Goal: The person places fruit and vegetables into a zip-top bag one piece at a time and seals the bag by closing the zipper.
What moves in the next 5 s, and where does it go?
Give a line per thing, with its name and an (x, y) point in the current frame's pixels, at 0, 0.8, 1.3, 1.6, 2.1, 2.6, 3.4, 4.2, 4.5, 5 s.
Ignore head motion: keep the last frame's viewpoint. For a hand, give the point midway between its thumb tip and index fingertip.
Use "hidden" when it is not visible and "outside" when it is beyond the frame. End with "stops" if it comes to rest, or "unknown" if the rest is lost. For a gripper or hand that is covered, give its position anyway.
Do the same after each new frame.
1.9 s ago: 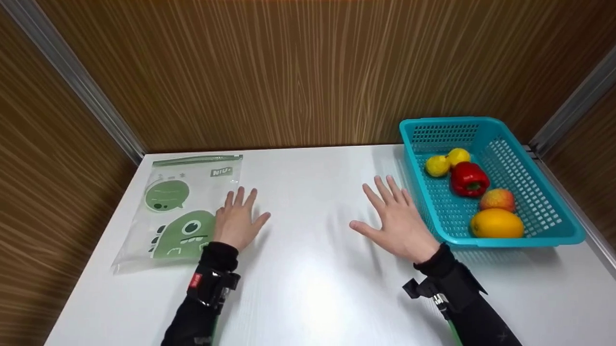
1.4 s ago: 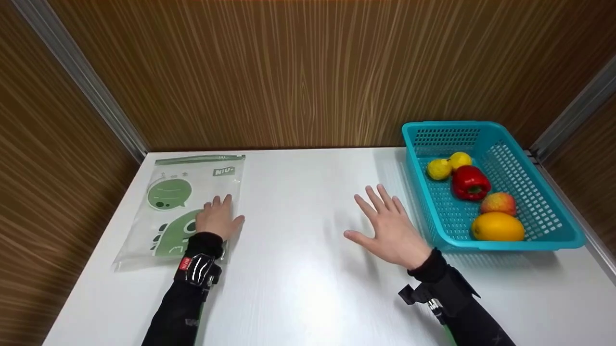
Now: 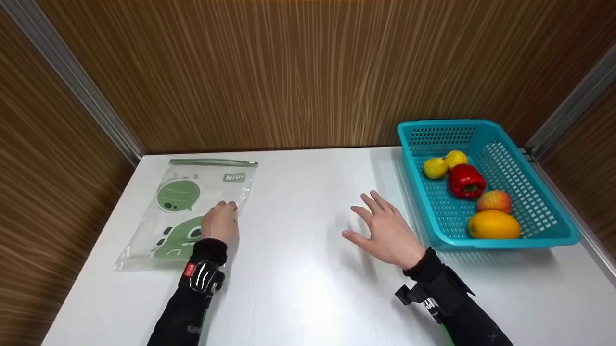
clear zip-top bag with green monster print: (191, 211) (226, 214) (254, 214) (257, 216) (264, 217) (265, 204) (266, 214) (270, 230) stops
left hand: (240, 212) (268, 220) (290, 225) (291, 228) (295, 233) (270, 223) (296, 238) (308, 258) stops
right hand: (354, 219) (350, 202) (347, 182) (347, 184) (351, 186) (346, 190) (341, 224) (347, 205) (342, 204) (338, 212)

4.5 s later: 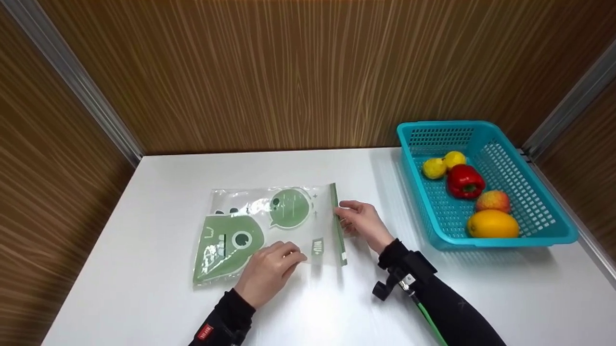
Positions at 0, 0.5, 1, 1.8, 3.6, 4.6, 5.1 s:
clear zip-top bag with green monster print: (270, 229) (271, 230) (267, 218) (270, 209) (272, 203) (271, 196) (272, 198)
left hand: (308, 258) (307, 259) (291, 250) (314, 230) unknown
right hand: (343, 204) (339, 211) (338, 213) (331, 215) (331, 219) (342, 217) (340, 218)

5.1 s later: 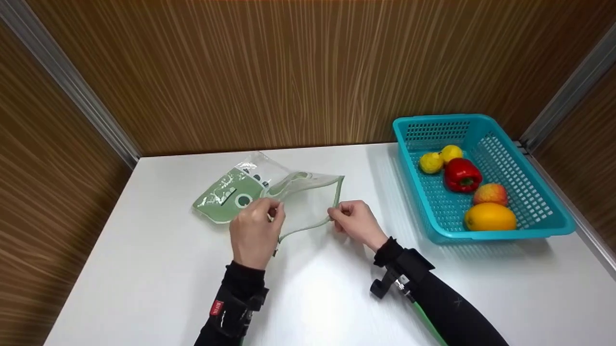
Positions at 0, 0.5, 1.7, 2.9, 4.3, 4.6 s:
orange-yellow mango: (490, 218) (490, 218) (490, 218) (488, 217) (449, 190) (421, 197)
right hand: (337, 215) (337, 214) (460, 185) (477, 216) (442, 188) (414, 196)

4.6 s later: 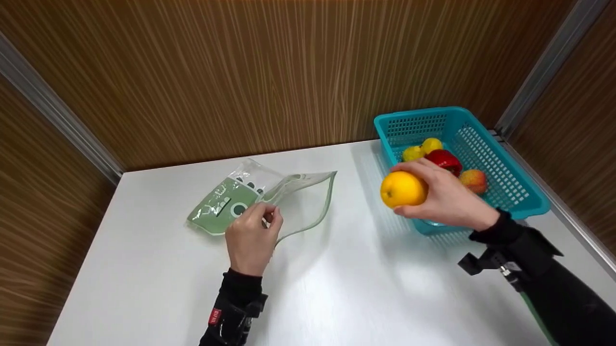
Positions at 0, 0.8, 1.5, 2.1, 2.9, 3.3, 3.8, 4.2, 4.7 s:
orange-yellow mango: (405, 190) (339, 201) (315, 219) (301, 219) (285, 211) (281, 209) (289, 215) stops
left hand: (281, 209) (283, 210) (287, 209) (292, 211) (294, 213) (292, 212) stops
right hand: (399, 189) (337, 199) (314, 215) (300, 218) (296, 221) (291, 211) (296, 217) (312, 223) (347, 220)

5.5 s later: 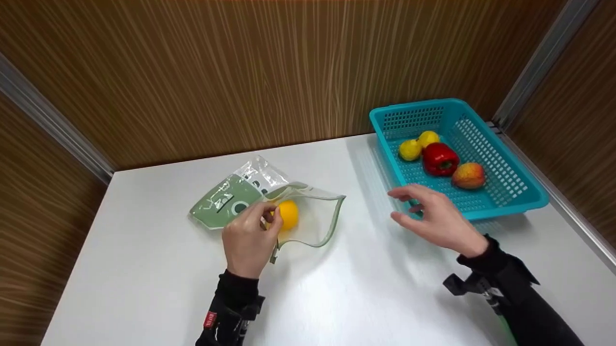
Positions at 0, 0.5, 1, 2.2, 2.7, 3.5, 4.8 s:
red-yellow peach: (469, 176) (469, 176) (469, 176) (467, 182) (466, 186) (460, 177) (338, 212)
right hand: (394, 203) (451, 178) (473, 165) (463, 184) (464, 188) (458, 182) (337, 212)

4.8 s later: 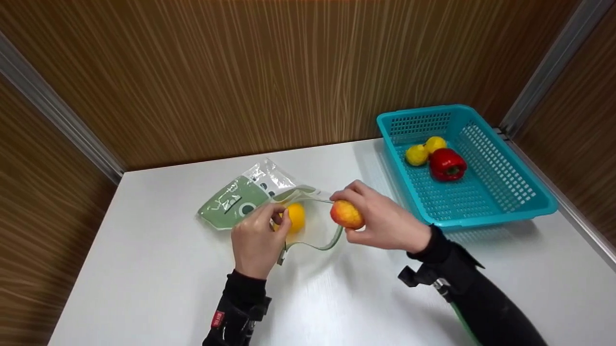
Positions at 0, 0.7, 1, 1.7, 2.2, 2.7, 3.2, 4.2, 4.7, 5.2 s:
red-yellow peach: (347, 214) (332, 225) (328, 230) (321, 232) (307, 230) (297, 219) (294, 221) (300, 222) (305, 221) (305, 221)
right hand: (345, 215) (330, 224) (326, 229) (318, 229) (307, 227) (299, 221) (298, 226) (301, 225) (317, 237) (328, 232)

